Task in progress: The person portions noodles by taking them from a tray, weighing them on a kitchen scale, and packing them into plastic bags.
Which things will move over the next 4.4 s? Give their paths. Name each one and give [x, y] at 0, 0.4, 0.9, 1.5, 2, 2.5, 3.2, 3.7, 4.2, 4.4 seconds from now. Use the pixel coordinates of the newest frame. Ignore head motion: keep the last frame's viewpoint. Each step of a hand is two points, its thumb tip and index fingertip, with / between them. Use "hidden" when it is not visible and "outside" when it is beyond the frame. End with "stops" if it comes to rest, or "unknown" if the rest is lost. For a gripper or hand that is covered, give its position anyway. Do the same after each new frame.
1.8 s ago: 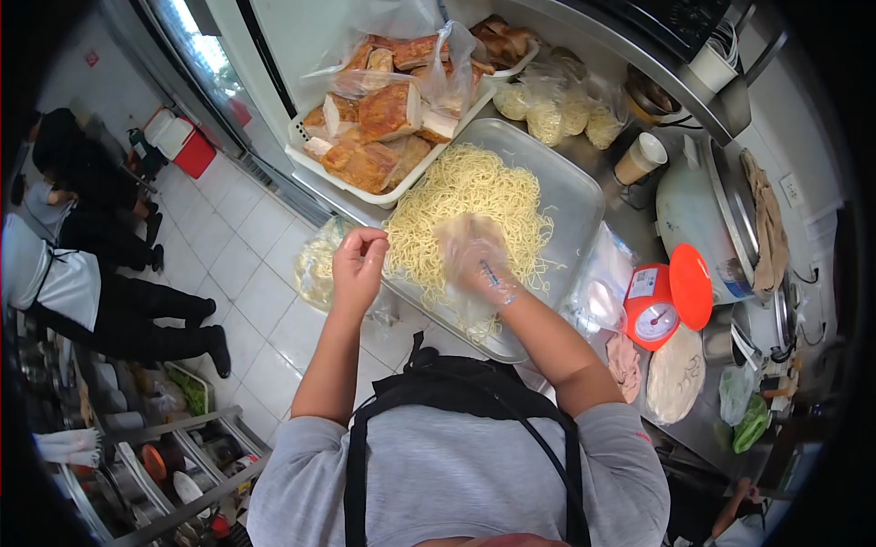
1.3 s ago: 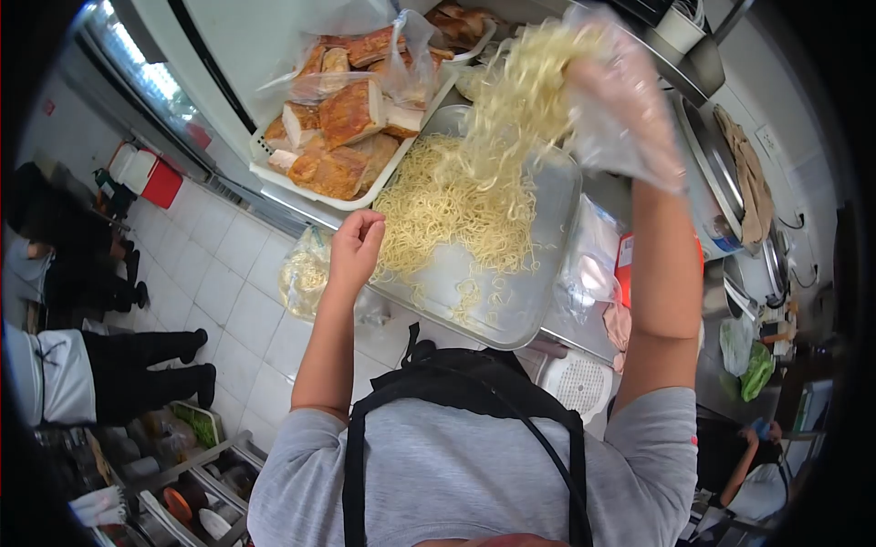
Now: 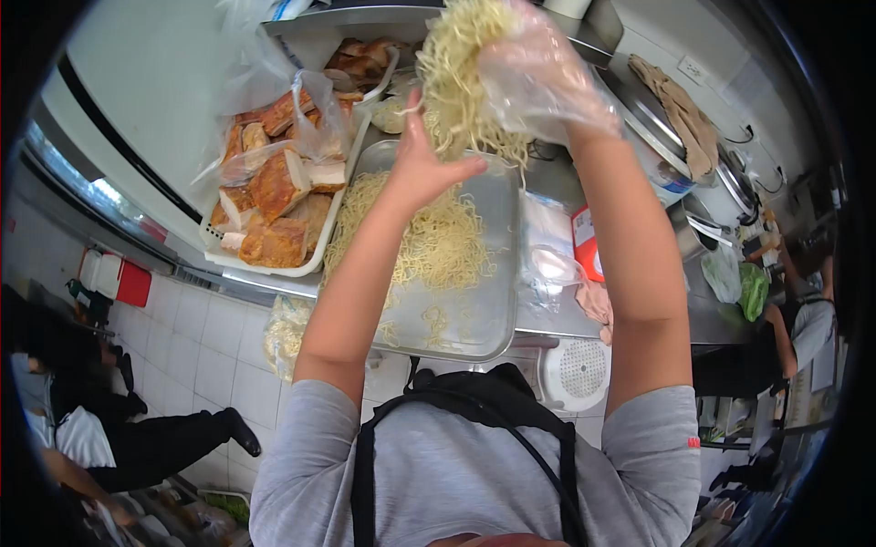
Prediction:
clear plastic bag: [545, 82] [604, 132] [644, 175] [669, 207] [673, 214] [694, 212] [698, 218] [552, 226] [511, 203] [503, 209]
handful of yellow noodles: [463, 75] [530, 56] [686, 94] [634, 200] [635, 207] [642, 210] stops
handful of yellow noodles: hidden hidden hidden hidden hidden [448, 185] [427, 126] [510, 173] [444, 188] [434, 188]
left hand: [465, 157]/[412, 99] [416, 217]/[421, 211] [397, 256]/[395, 247] [427, 270]/[414, 244] [438, 258]/[421, 229] [465, 196]/[447, 169] [441, 104]/[425, 93] [516, 159]/[505, 150] [451, 205]/[440, 192] [437, 198]/[432, 182]
right hand: [481, 56]/[469, 24] outside [710, 51]/[703, 22] [649, 194]/[641, 175] [656, 210]/[652, 175] [674, 209]/[674, 172] [681, 204]/[684, 176] [520, 214]/[510, 189] [469, 193]/[476, 188] [460, 204]/[466, 198]

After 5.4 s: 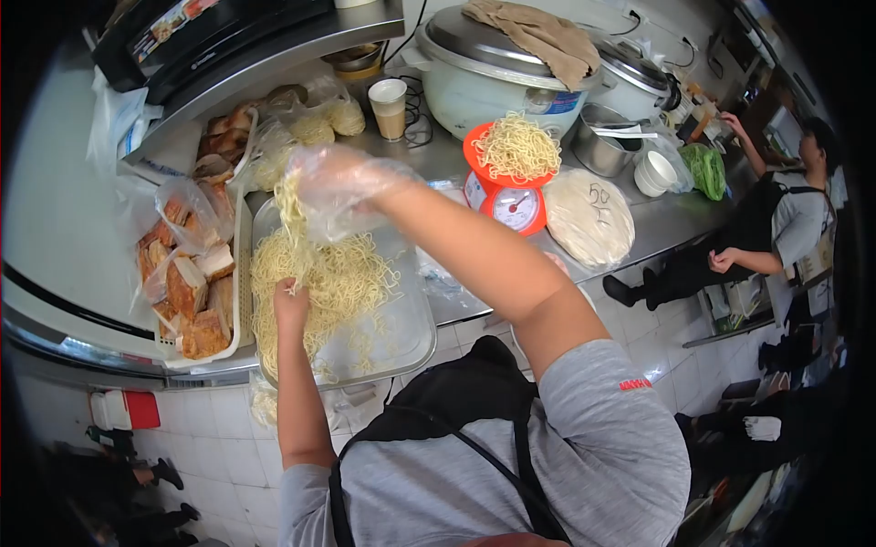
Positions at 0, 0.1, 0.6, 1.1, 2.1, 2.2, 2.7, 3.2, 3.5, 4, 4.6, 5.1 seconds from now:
clear plastic bag: [345, 191] [358, 145] [575, 50] [552, 121] [556, 122] [563, 117] [546, 156] [527, 158] [535, 154] [531, 147] [511, 143] [498, 140]
handful of yellow noodles: [517, 148] [517, 148] [517, 148] [517, 148] [517, 148] [517, 148] [504, 148] [504, 141] [492, 135] [500, 186] [512, 151] [502, 143]
handful of yellow noodles: [292, 208] [306, 162] [527, 46] [525, 126] [534, 130] [535, 127] hidden hidden hidden hidden hidden hidden
left hand: [303, 287]/[298, 283] [305, 295]/[297, 291] [310, 298]/[303, 293] [320, 301]/[301, 289] [491, 195]/[487, 190] [487, 192]/[486, 192] [495, 111]/[495, 119] [504, 131]/[486, 137] [547, 170]/[544, 152] [521, 138]/[517, 131] [479, 155]/[471, 150] [505, 154]/[495, 155]
right hand: [304, 189]/[302, 180] [315, 143]/[311, 137] [541, 3]/[533, 2] [528, 106]/[535, 100] [547, 108]/[542, 97] [554, 103]/[550, 87] [532, 164]/[537, 108] [497, 164]/[500, 140] [499, 156]/[500, 144] [502, 160]/[493, 154] [529, 142]/[536, 125] [519, 174]/[534, 140]

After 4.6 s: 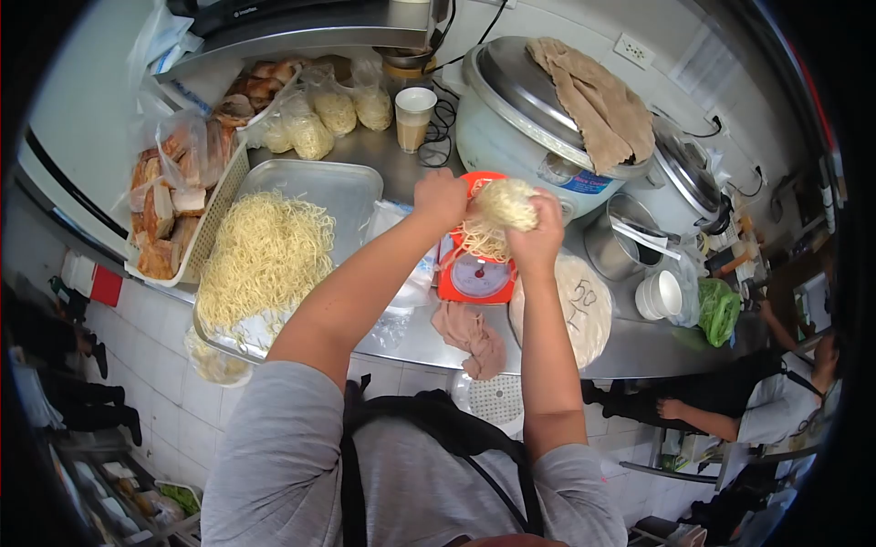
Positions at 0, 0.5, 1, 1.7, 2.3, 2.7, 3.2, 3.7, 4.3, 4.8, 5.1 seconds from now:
clear plastic bag: [502, 205] [490, 196] [462, 186] [277, 239] [287, 247] [281, 238] [340, 137] stops
handful of yellow noodles: [498, 215] [491, 201] [463, 186] [274, 244] [284, 254] [278, 241] [341, 146] [338, 139] stops
clear plastic bag: hidden hidden hidden hidden hidden hidden hidden hidden [386, 260] [387, 265] [379, 303]
left hand: [461, 204]/[457, 195] [478, 216]/[468, 213] [451, 231]/[443, 236] [235, 205]/[236, 219] [248, 198]/[246, 211] [244, 196]/[243, 207] [252, 255]/[245, 237] [272, 288]/[266, 266] [286, 262]/[273, 238] [332, 285]/[326, 261] [382, 281]/[381, 261]
right hand: [513, 213]/[528, 198] [494, 241]/[530, 211] [463, 175]/[447, 176] [231, 198]/[254, 184] [243, 187]/[256, 184] [260, 242]/[286, 205] [317, 96]/[325, 96] [327, 176]/[328, 162] [427, 320]/[436, 311] [383, 279]/[385, 275] [377, 273]/[380, 269]

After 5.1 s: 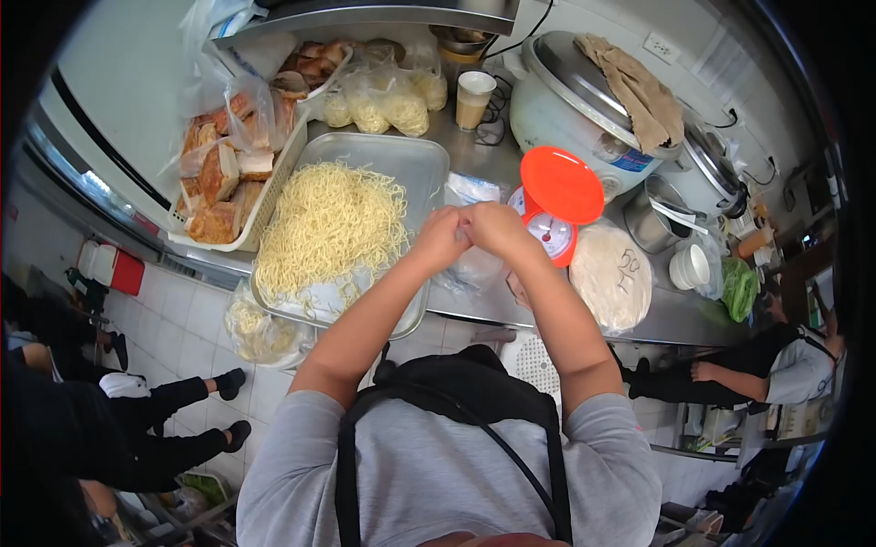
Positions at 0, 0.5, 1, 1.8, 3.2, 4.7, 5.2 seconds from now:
clear plastic bag: [469, 257] [492, 214] [438, 229] [382, 234] [388, 223] [364, 220] [380, 229]
clear plastic bag: hidden hidden hidden [301, 277] [344, 344] [310, 328] [294, 341]
left hand: [471, 238]/[470, 219] [459, 244]/[454, 219] [432, 223]/[430, 180] [302, 231]/[304, 222] [382, 242]/[376, 234] [395, 277]/[394, 273] [312, 267]/[311, 261]
right hand: [470, 228]/[471, 225] [525, 169]/[538, 174] [415, 186]/[424, 180] [427, 209]/[425, 220] [418, 240]/[421, 239] [392, 214]/[379, 211] [353, 228]/[357, 201]

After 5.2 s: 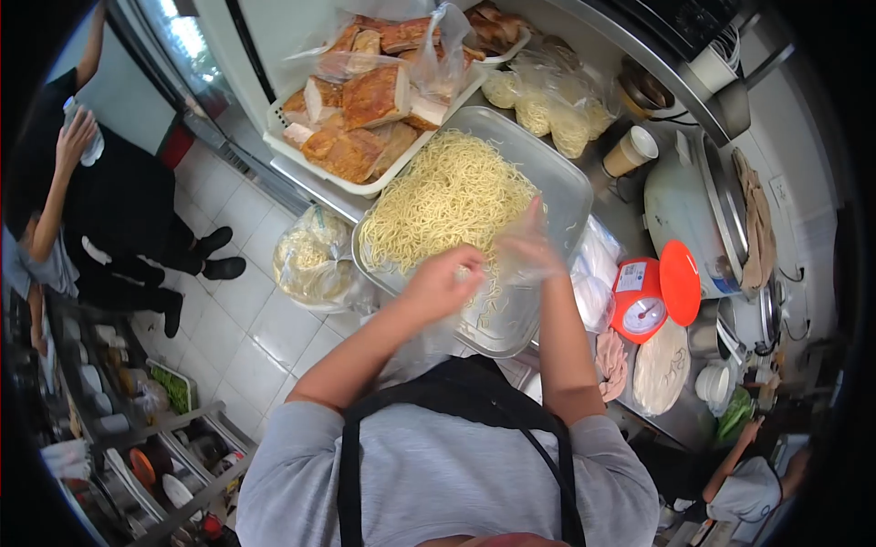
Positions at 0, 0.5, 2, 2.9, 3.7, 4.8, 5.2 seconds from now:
clear plastic bag: [526, 246] [545, 209] [766, 276] [717, 305] [573, 252] [775, 224] [745, 268]
clear plastic bag: [424, 345] [359, 300] [430, 279] [440, 297] [431, 284] [461, 276] [435, 273]
handful of yellow noodles: hidden [506, 195] [739, 261] [684, 287] stops
handful of yellow noodles: hidden hidden hidden [468, 195] [515, 204] [744, 178] [781, 273]
left hand: [480, 274]/[480, 267] [390, 207]/[391, 204] [465, 210]/[465, 215] [490, 212]/[467, 177] [507, 193]/[502, 179] [534, 199]/[535, 198] [501, 214]/[497, 200]
right hand: [501, 232]/[512, 204] [519, 194]/[525, 183] [761, 254]/[765, 246] [708, 294]/[721, 270] [557, 242]/[560, 211] [782, 156]/[777, 146] [812, 254]/[806, 247]

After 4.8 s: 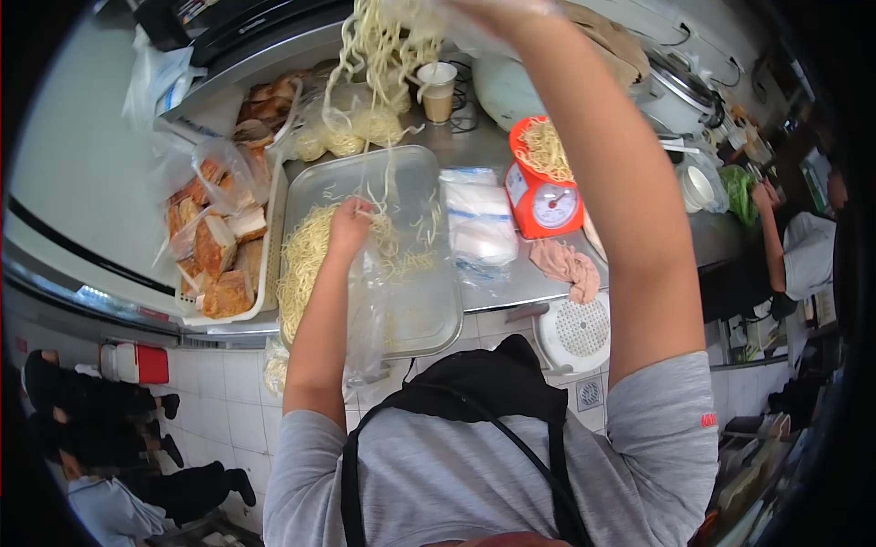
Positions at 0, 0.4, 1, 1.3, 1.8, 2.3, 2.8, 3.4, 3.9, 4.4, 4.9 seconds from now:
clear plastic bag: [486, 21] [555, 82] [597, 131] [604, 139] [607, 153] [577, 156] [586, 155] [586, 146] [544, 156] [555, 130] [554, 129]
clear plastic bag: [364, 312] [353, 322] [348, 298] [360, 299] [491, 216] [524, 239] [494, 166] [517, 219] [495, 225] [506, 249] [516, 243]
handful of yellow noodles: [547, 149] [547, 149] [547, 149] [547, 149] [547, 149] [554, 140] hidden hidden [540, 167] [558, 144] [561, 144]
handful of yellow noodles: [386, 44] [585, 42] [563, 136] [568, 136] hidden hidden hidden hidden hidden hidden hidden
left hand: [366, 211]/[368, 208] [362, 240]/[354, 232] [376, 230]/[356, 225] [387, 219]/[368, 216] [529, 114]/[516, 110] [541, 129]/[537, 138] [587, 171]/[580, 137] [579, 137]/[568, 136] [525, 139]/[515, 139] [532, 154]/[521, 158] [534, 149]/[524, 154]
right hand: outside outside [578, 116]/[570, 107] [587, 131]/[578, 115] [581, 172]/[576, 113] [555, 159]/[553, 123] [545, 154]/[549, 137] [552, 160]/[544, 154] [556, 157]/[558, 145] [572, 126]/[581, 98] [611, 139]/[611, 129]

